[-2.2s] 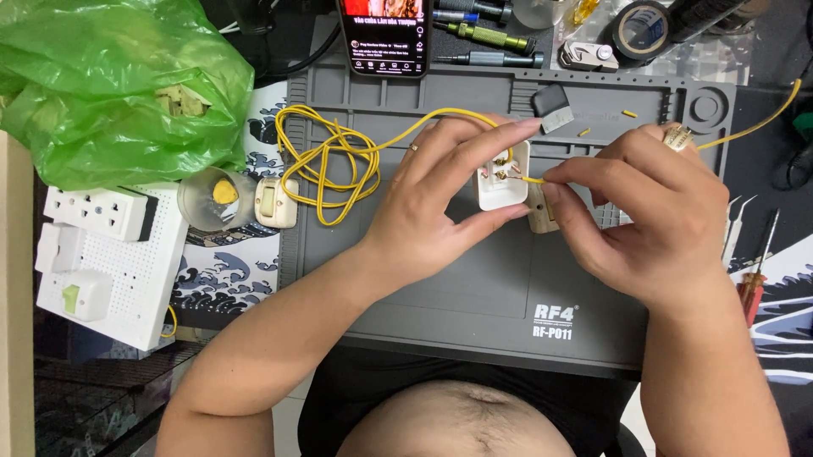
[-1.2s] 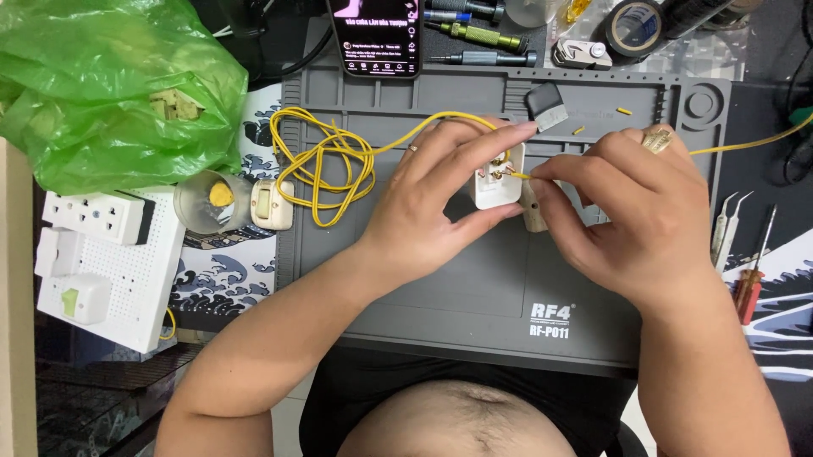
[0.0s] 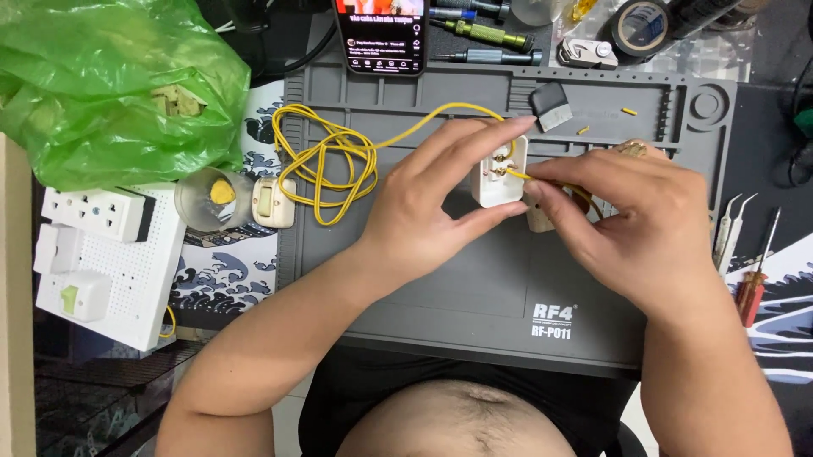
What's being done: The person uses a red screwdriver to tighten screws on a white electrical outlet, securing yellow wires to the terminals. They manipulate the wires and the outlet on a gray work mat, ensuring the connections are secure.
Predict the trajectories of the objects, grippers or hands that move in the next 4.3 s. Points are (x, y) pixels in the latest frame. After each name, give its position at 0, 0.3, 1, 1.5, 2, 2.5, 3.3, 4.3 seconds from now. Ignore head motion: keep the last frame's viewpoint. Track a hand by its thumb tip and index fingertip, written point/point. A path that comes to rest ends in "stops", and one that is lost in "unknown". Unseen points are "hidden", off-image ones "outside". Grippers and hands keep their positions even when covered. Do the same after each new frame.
white electrical outlet: (502, 173) (499, 169) (492, 163) (485, 167) (483, 165) (486, 167) (490, 173) (482, 171)
short yellow wire: (445, 107) (443, 98) (449, 66) (426, 79) (427, 70) (444, 61) (456, 67) (462, 63)
short yellow wire: (587, 199) (546, 177) (571, 262) (550, 274) (547, 271) (537, 274) (492, 187) (488, 183)
left hand: (521, 205)/(522, 128) (523, 208)/(515, 118) (513, 197)/(488, 90) (515, 211)/(456, 97) (507, 198)/(484, 119) (492, 191)/(493, 122) (491, 193)/(506, 128) (494, 185)/(502, 130)
right hand: (532, 182)/(532, 177) (562, 174)/(555, 168) (536, 199)/(538, 210) (516, 215)/(520, 220) (509, 218)/(518, 221) (496, 231)/(497, 220) (493, 239)/(492, 226) (503, 210)/(500, 210)

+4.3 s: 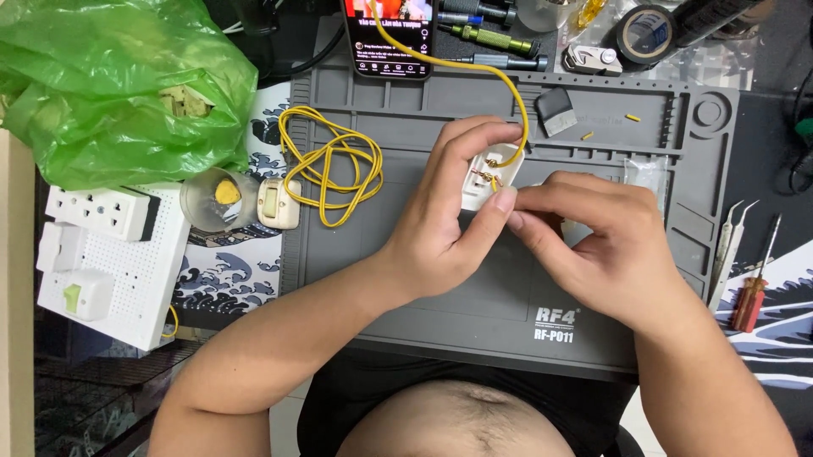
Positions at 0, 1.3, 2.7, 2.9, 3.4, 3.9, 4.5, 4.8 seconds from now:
white electrical outlet: (490, 175) (490, 182) (495, 189) (495, 190) (494, 192) (494, 189) stops
short yellow wire: (473, 67) (477, 70) (487, 86) (489, 88) (488, 93) (483, 89) stops
short yellow wire: (495, 187) (510, 201) (553, 235) (555, 239) (562, 238) (555, 243) stops
left hand: (502, 189)/(511, 135) (504, 205)/(511, 141) (510, 200)/(526, 154) (512, 202)/(527, 155) (510, 203)/(526, 161) (502, 200)/(524, 158) stops
right hand: (509, 213)/(506, 214) (524, 210)/(518, 210) (518, 212)/(527, 226) (520, 216)/(531, 230) (521, 219)/(533, 235) (512, 223)/(522, 231) stops

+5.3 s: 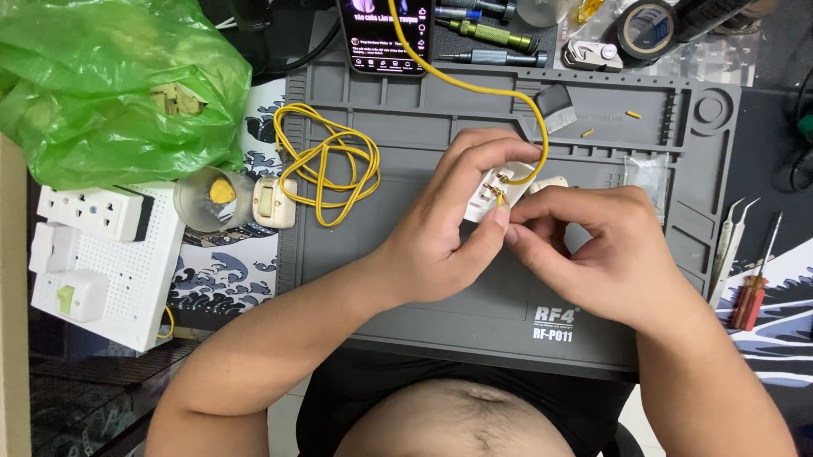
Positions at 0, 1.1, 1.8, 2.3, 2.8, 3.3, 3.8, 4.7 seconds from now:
white electrical outlet: (498, 190) (504, 220) (532, 280) stops
short yellow wire: (485, 90) (533, 117) (595, 212) (602, 226) (602, 226) (597, 218) stops
short yellow wire: (502, 199) (529, 344) (511, 369) (508, 378) (506, 376) (504, 369) (502, 352) (502, 359)
small orange-red screwdriver: (752, 289) (752, 289) outside (656, 362) (626, 356) (617, 349) (614, 352) (619, 347)
left hand: (501, 203)/(530, 154) (512, 245)/(542, 184) (512, 302)/(570, 274) (514, 301)/(569, 278) (513, 303)/(567, 277) stops
right hand: (506, 228)/(510, 234) outside (794, 310)/(788, 294) (650, 329)/(651, 333) (620, 328)/(624, 329) (611, 343)/(618, 316) (608, 332)/(614, 330) (606, 329)/(621, 324)

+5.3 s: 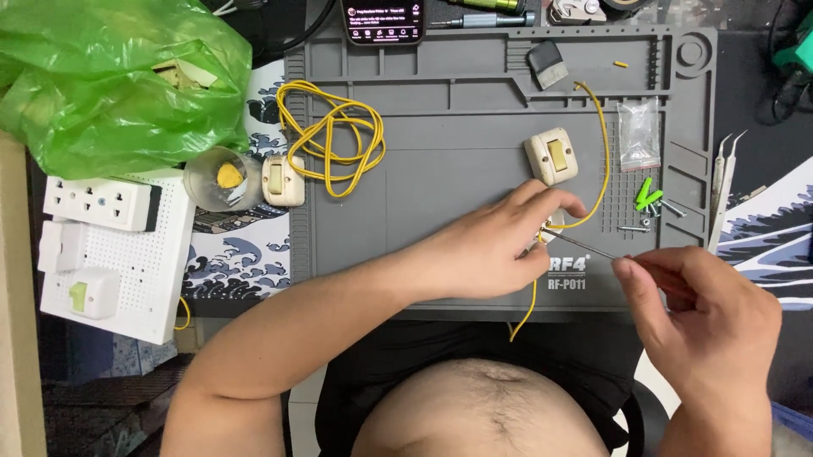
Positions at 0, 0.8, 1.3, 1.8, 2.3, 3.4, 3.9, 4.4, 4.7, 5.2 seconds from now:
short yellow wire: (607, 159) (603, 161) (614, 161) (615, 164) (612, 166) (619, 163) (626, 161) (618, 151) (625, 154) (624, 143)
short yellow wire: (531, 305) (535, 305) (543, 303) (539, 302) (543, 303) (558, 304) (563, 300) (562, 292) (572, 290) (571, 289)
small orange-red screwdriver: (645, 270) (647, 268) (641, 267) (636, 266) (633, 269) hidden (781, 237) stops
blue-handled cutting pliers: hidden hidden hidden hidden hidden hidden hidden outside outside (789, 207)
left hand: (536, 252)/(579, 220) (537, 253)/(578, 221) (537, 249)/(577, 219) (539, 252)/(579, 221) (538, 250)/(580, 220) (541, 252)/(590, 222) (548, 254)/(592, 222) (547, 246)/(590, 213) (550, 239)/(591, 210) (551, 235)/(592, 202)
right hand: (626, 261)/(639, 268) (636, 261)/(644, 267) (625, 257)/(632, 268) (616, 269)/(635, 257) (614, 272)/(629, 262) (798, 218)/(805, 206) (809, 202)/(796, 213) (805, 200)/(779, 240) (786, 209)/outside unknown

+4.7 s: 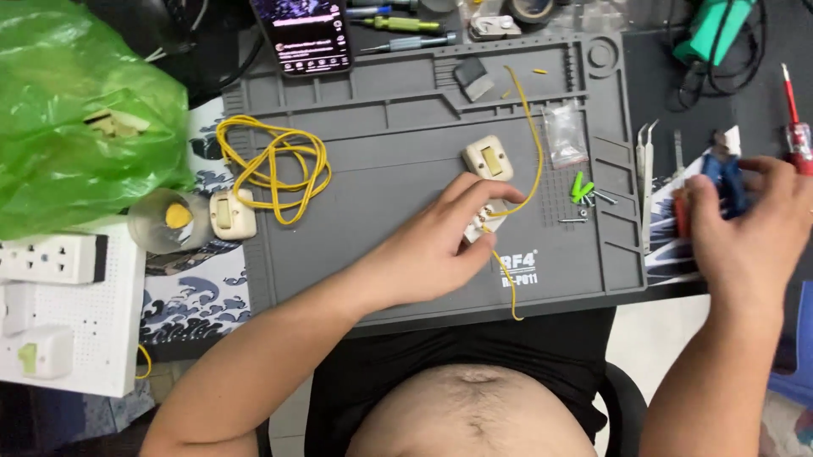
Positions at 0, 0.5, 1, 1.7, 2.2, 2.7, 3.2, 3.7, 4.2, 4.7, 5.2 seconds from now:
white electrical outlet: (485, 220) (483, 216) (479, 207) (475, 208) (477, 210) (476, 211) (474, 213) (469, 223) (468, 224) (471, 228) (474, 220)
short yellow wire: (539, 150) (534, 141) (533, 126) (530, 128) (534, 132) (534, 130) (525, 131) (519, 148) (514, 145) (525, 150) (526, 150)
short yellow wire: (512, 282) (510, 282) (506, 278) (499, 278) (500, 279) (497, 280) (495, 282) (489, 287) stops
red screwdriver with clear neck: (799, 140) (736, 171) (664, 207) (634, 251) (603, 256) (590, 253) (572, 253) (564, 250) (565, 244) (562, 254) (560, 258)
blue-handled cutting pliers: (725, 175) (678, 180) stops
left hand: (486, 237)/(518, 205) (485, 233)/(517, 198) (480, 226)/(517, 184) (473, 227)/(514, 186) (473, 229)/(514, 189) (474, 231)/(513, 190) (472, 232)/(509, 191) (468, 238)/(503, 202) (469, 238)/(501, 204) (464, 242)/(503, 215) (471, 244)/(502, 221)

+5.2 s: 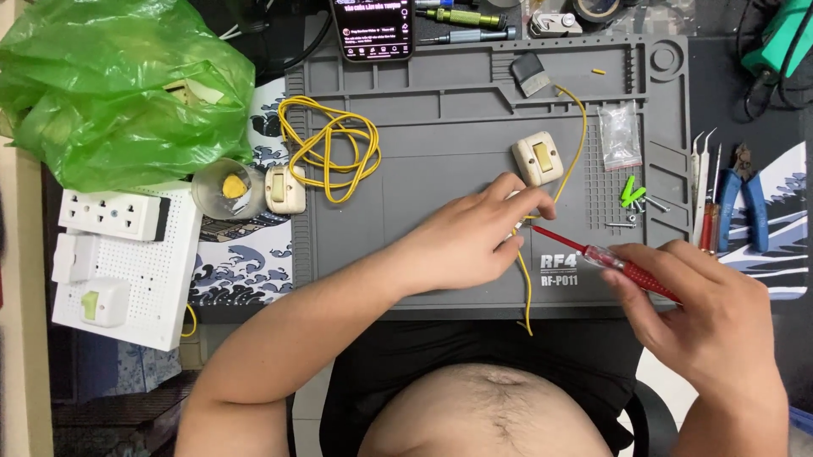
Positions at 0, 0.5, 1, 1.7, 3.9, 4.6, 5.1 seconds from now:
white electrical outlet: (518, 216) (520, 213) (523, 214) (523, 216) (542, 218) (551, 243) (562, 242)
short yellow wire: (581, 150) (587, 149) (588, 147) (587, 145) (619, 153) (617, 170) (676, 159)
short yellow wire: (528, 289) (527, 292) (529, 294) (529, 297) (557, 311) (677, 272) (680, 248)
red screwdriver with clear neck: (607, 260) (602, 263) (598, 267) (586, 269) hidden (708, 238) (708, 238)
left hand: (513, 240)/(548, 219) (511, 240)/(547, 218) (515, 244)/(550, 222) (513, 243)/(547, 224) (551, 205)/(586, 193) (578, 248)/(604, 192) (578, 287)/(596, 218)
right hand: (612, 271)/(619, 255) (615, 272)/(613, 276) (603, 279)/(603, 257) (589, 280)/(589, 253) unknown

